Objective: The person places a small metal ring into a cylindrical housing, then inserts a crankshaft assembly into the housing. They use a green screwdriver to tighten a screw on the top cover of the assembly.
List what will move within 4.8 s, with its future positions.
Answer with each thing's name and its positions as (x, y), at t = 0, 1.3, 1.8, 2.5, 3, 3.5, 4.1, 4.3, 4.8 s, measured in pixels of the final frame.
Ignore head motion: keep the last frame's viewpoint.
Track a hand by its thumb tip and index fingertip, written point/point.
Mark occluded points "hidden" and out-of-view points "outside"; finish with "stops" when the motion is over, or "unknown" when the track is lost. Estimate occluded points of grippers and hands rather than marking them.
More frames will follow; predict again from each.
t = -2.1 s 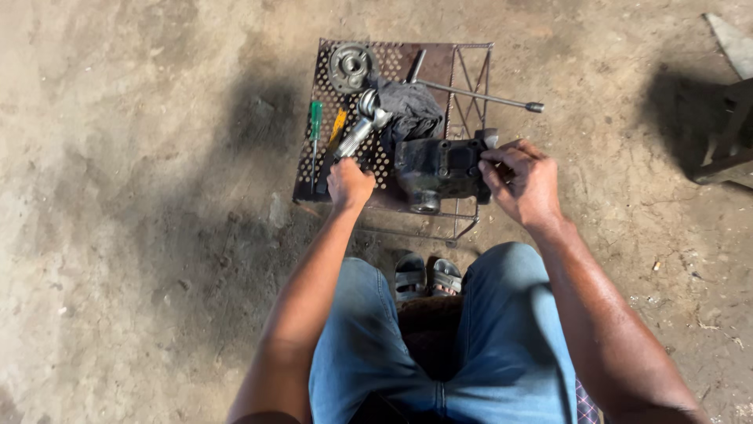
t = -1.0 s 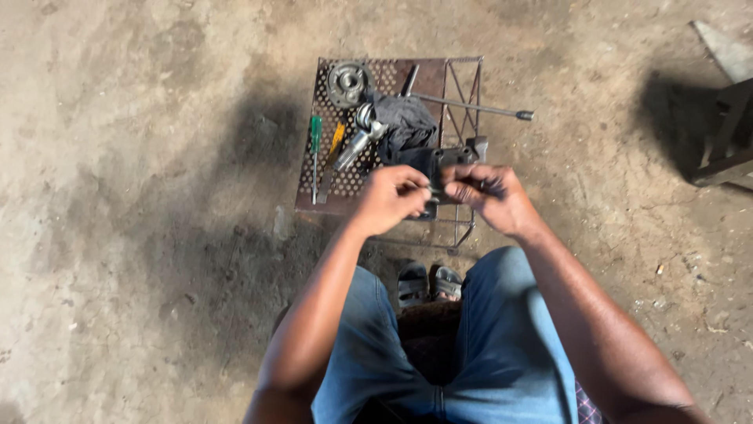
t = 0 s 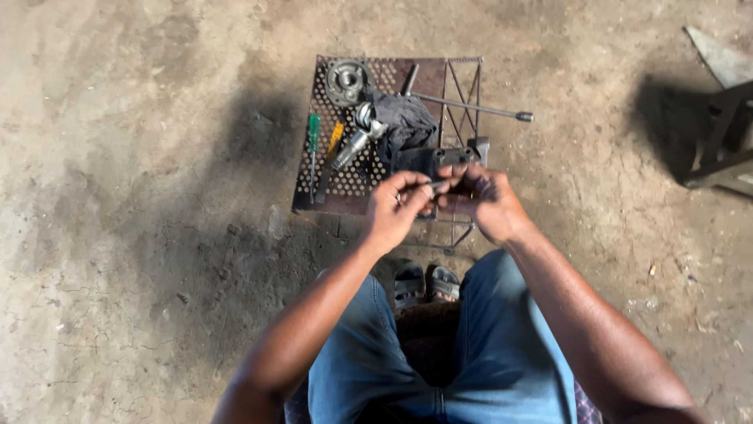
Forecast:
small metal bolt: (437, 185) hidden (480, 145) (466, 149) (464, 149) stops
small metal bolt: hidden (428, 197) (423, 188) (419, 184) (416, 172) (431, 150) stops
left hand: (426, 192)/(428, 186) (424, 194)/(427, 187) (420, 186)/(425, 179) (415, 182)/(421, 174) (412, 172)/(415, 161) (433, 153)/(429, 143) (439, 153)/(435, 146) (436, 156)/(424, 147) (433, 157)/(432, 147)
right hand: (446, 204)/(442, 173) (466, 179)/(467, 175) (483, 146)/(483, 141) (466, 156)/(467, 143) (468, 156)/(466, 142) (466, 156)/(470, 147) (465, 157)/(467, 139) (467, 161)/(465, 139) (461, 160)/(470, 151)

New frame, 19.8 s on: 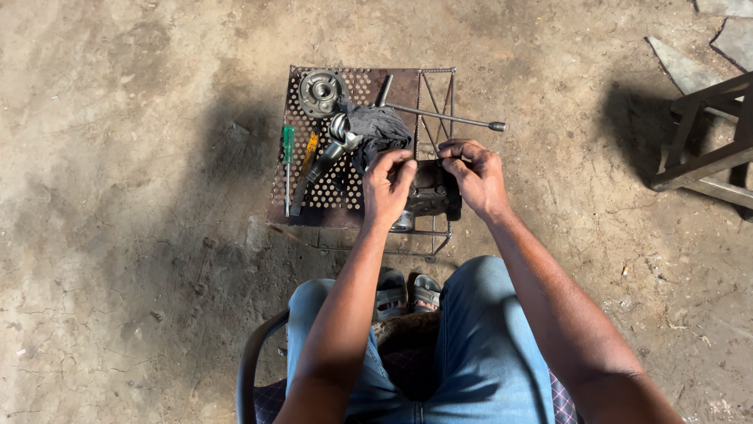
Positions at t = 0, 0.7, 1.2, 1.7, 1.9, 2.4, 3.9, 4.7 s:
left hand: (411, 164)/(409, 155) (413, 163)/(407, 159) (413, 163)/(408, 159) (413, 163)/(407, 160) (411, 164)/(410, 158) (412, 165)/(410, 160) (412, 166)/(410, 160) (373, 187)/(359, 176)
right hand: (448, 162)/(444, 154) (446, 163)/(443, 156) (445, 164)/(444, 157) (444, 164)/(443, 158) (444, 164)/(443, 158) (443, 165)/(444, 161) (440, 166)/(446, 157) (469, 146)/(451, 156)

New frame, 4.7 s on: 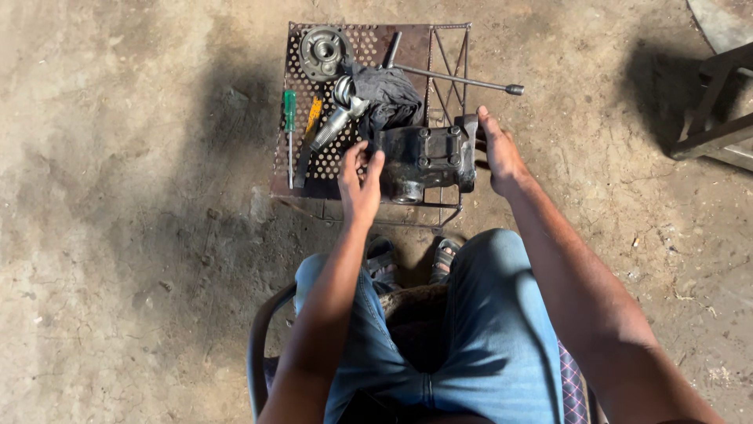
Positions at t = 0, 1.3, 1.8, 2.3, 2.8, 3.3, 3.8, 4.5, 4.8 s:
black cast metal housing: (425, 158) (422, 154) (398, 154) (377, 158) (359, 171) (359, 175) (367, 170) (447, 150) (438, 157)
left hand: (380, 155)/(366, 142) (402, 159)/(374, 142) (348, 154)/(347, 145) (346, 170)/(330, 143) (347, 192)/(307, 152) (345, 199)/(311, 159) (338, 199)/(322, 156) (403, 124)/(415, 128) (390, 122)/(404, 127)
right hand: (486, 111)/(463, 122) (493, 108)/(459, 123) (436, 143)/(436, 136) (408, 147)/(417, 156) (403, 150)/(399, 170) (392, 151)/(384, 145) (424, 156)/(425, 154) (493, 129)/(492, 127) (480, 137)/(481, 132)

